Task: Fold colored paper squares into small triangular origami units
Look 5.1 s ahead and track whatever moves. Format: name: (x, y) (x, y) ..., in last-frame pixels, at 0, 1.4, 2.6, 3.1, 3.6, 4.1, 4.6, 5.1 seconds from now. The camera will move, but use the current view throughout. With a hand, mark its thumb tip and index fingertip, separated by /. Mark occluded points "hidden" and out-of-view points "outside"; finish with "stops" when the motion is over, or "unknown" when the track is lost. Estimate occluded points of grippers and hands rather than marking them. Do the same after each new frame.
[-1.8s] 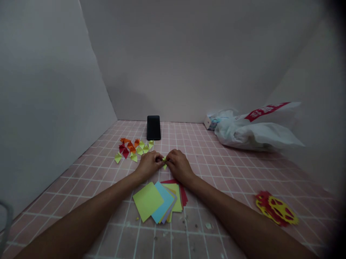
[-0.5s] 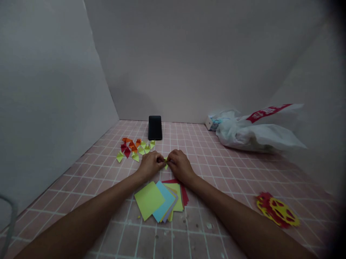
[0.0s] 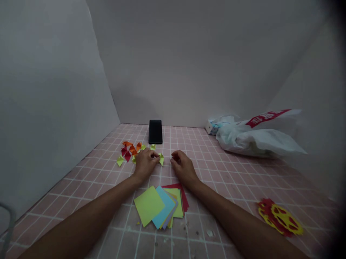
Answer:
yellow-green paper square: (149, 205) (149, 205) (170, 158) (169, 160) stops
left hand: (158, 158)/(158, 159) (150, 201)/(149, 196) (168, 155)/(166, 156) (162, 157)/(162, 156) (163, 152)/(164, 158) (165, 154)/(163, 156) stops

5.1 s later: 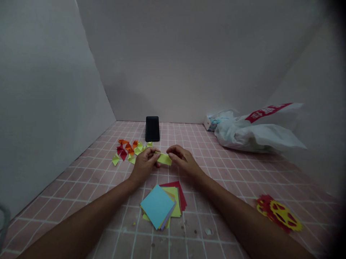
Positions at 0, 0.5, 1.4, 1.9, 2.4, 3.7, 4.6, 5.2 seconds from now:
left hand: (162, 154)/(160, 153) (165, 156)/(163, 155) (166, 160)/(163, 167) (164, 159)/(162, 165) (164, 160)/(163, 164) (164, 159)/(162, 159) (166, 161)/(165, 165) (163, 158)/(163, 164)

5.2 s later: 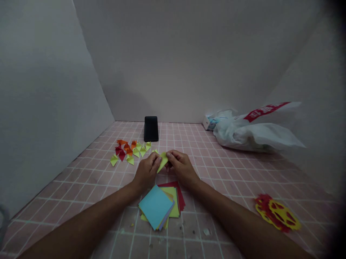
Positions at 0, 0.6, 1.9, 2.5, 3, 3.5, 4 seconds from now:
yellow-green paper square: (163, 161) (163, 161) (162, 165) (163, 163) (165, 159) (172, 150) (171, 150)
right hand: (166, 153)/(166, 162) (162, 158)/(165, 163) (163, 160)/(168, 165) (164, 156)/(167, 161) (169, 153)/(171, 156) (180, 148)/(181, 150) (178, 148)/(179, 150)

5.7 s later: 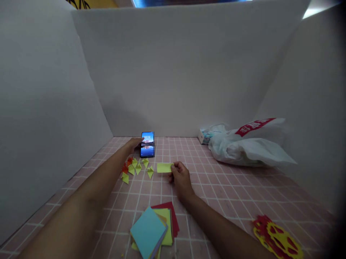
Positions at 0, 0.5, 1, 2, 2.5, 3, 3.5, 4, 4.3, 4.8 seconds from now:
yellow-green paper square: (165, 168) (164, 169) (164, 169) (164, 169) (164, 169) (164, 169) (163, 169) (164, 171) (161, 177) (157, 178)
right hand: (172, 166)/(172, 168) (171, 166)/(172, 168) (171, 166)/(172, 168) (171, 166)/(172, 168) (171, 166)/(172, 168) (170, 166)/(172, 168) (170, 166)/(171, 168) (169, 167)/(170, 169) (163, 172)/(165, 175) (162, 173)/(162, 177)

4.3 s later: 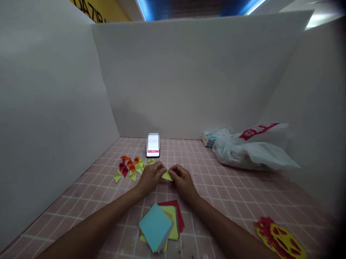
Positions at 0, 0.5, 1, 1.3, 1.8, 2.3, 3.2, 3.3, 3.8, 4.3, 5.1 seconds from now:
yellow-green paper square: (167, 176) (164, 176) (165, 174) (167, 172) (166, 167) (174, 197) (173, 215) (175, 215) (174, 216) (174, 219) (171, 217)
left hand: (165, 168)/(164, 172) (160, 168)/(161, 172) (160, 167)/(159, 172) (162, 168)/(161, 172) (162, 164)/(161, 168) (169, 194)/(164, 201) (173, 203)/(171, 217) (174, 203)/(172, 217) (175, 207)/(172, 218) (177, 210)/(171, 216) (176, 210)/(169, 209)
right hand: (169, 171)/(171, 174) (168, 172)/(168, 175) (169, 170)/(170, 174) (171, 166)/(172, 171) (170, 162)/(170, 163) (182, 188)/(182, 181) (180, 200)/(182, 207) (181, 199)/(183, 207) (180, 201)/(182, 209) (179, 201)/(179, 210) (178, 209)/(178, 203)

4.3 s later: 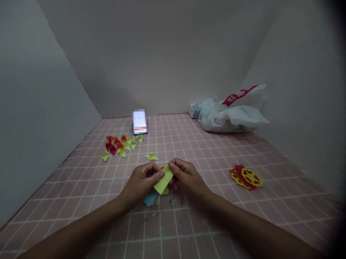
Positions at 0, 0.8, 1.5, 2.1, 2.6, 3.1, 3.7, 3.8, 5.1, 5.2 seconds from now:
left hand: (166, 172)/(162, 178) (165, 171)/(159, 173) (162, 173)/(160, 170) (163, 172)/(161, 173) (164, 171)/(162, 169) (160, 171)/(160, 171) (160, 170)/(160, 171) (161, 169)/(160, 169) (163, 168)/(158, 174) (164, 169)/(159, 174)
right hand: (168, 164)/(168, 172) (167, 170)/(167, 167) (170, 173)/(167, 172) (172, 174)/(170, 173) (172, 173)/(169, 173) (170, 173)/(170, 171) (171, 172)/(171, 172) (171, 172)/(171, 172) (169, 166)/(171, 171) (169, 167)/(171, 172)

